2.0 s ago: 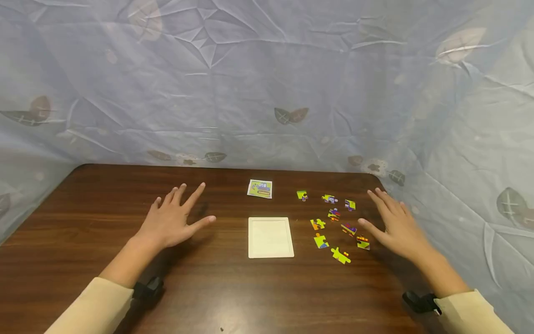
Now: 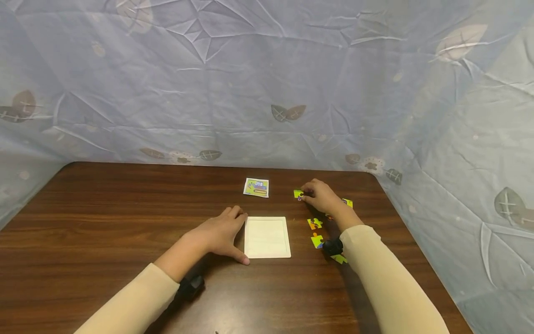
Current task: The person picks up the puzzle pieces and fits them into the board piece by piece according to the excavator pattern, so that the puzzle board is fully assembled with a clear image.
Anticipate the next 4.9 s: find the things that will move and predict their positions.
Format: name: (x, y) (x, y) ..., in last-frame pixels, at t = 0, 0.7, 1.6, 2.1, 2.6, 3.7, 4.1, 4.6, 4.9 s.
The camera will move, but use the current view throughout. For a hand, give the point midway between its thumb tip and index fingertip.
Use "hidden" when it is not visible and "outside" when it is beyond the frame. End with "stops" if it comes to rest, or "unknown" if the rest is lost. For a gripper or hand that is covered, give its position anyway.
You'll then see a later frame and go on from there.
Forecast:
green corner puzzle piece with excavator arm joint: (299, 194) (299, 198) (256, 225) stops
right hand: (300, 193) (302, 201) (261, 223) (258, 227) (257, 227) (257, 229) (263, 224) (318, 196) (328, 197)

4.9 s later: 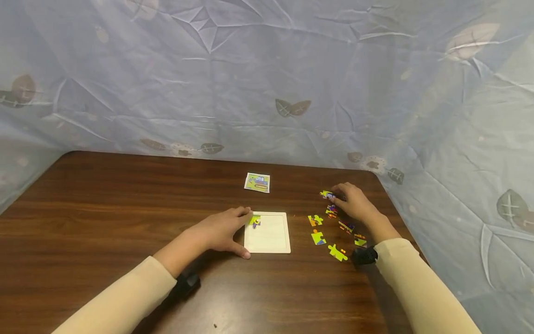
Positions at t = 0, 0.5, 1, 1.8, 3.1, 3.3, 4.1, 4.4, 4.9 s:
green and blue edge puzzle piece with cab window: (328, 195) (327, 194) (325, 195) (275, 216) (265, 220) stops
right hand: (330, 194) (329, 196) (327, 197) (280, 218) (269, 223) stops

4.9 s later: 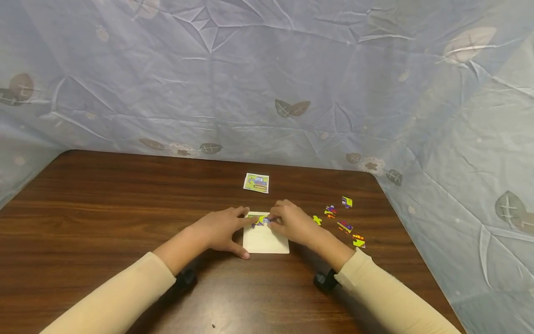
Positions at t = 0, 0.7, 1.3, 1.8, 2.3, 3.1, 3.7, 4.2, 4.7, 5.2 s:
green corner puzzle piece with purple cab rear: (347, 201) (347, 201) (347, 201) (347, 202) (346, 203) (334, 200) (286, 216) (280, 221) stops
right hand: (268, 223) (267, 224) (290, 214) (347, 202) (347, 205) (334, 202) (289, 216) (281, 221) stops

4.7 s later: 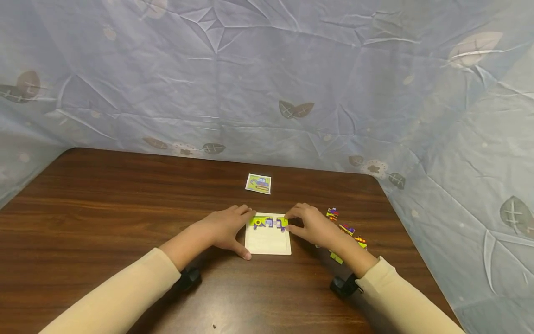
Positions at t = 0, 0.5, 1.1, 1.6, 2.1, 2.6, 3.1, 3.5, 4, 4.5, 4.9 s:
green and orange edge puzzle piece: hidden hidden hidden hidden hidden hidden (315, 223) (315, 222) (302, 222) (267, 230) (255, 232)
right hand: (285, 223) (282, 223) (281, 226) (281, 224) (281, 225) (296, 215) (314, 221) (317, 223) (304, 224) (269, 232) (257, 235)

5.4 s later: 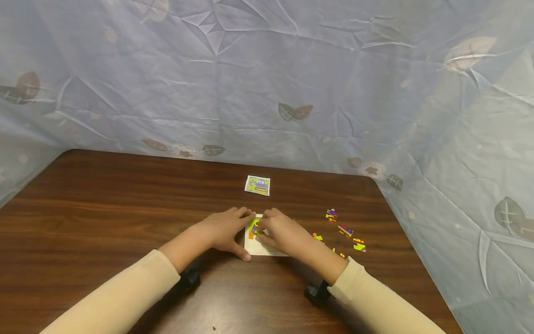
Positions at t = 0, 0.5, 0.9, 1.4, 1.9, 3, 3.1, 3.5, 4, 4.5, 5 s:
purple, red and yellow center puzzle piece: (331, 215) (331, 215) (331, 215) (331, 215) (331, 215) (331, 214) (327, 214) (300, 224) (274, 233) (269, 233) (268, 233)
right hand: (256, 237) (256, 236) (257, 236) (302, 210) (333, 212) (332, 216) (329, 217) (303, 226) (277, 233) (271, 235) (271, 235)

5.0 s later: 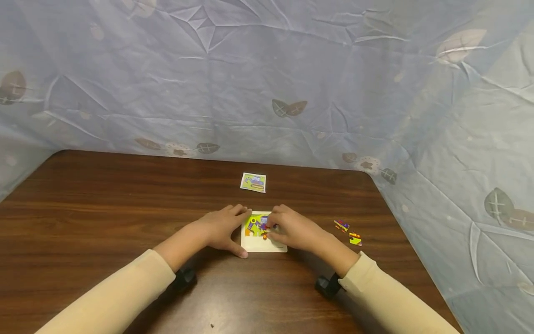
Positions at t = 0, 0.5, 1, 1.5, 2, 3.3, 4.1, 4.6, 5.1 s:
purple and red edge puzzle piece with yellow stripe: (341, 225) (341, 225) (341, 225) (341, 225) (341, 225) (342, 226) (333, 222) (297, 229) (277, 233)
right hand: (267, 232) (266, 233) (267, 234) (267, 235) (278, 229) (344, 229) (337, 225) (303, 233) (283, 236)

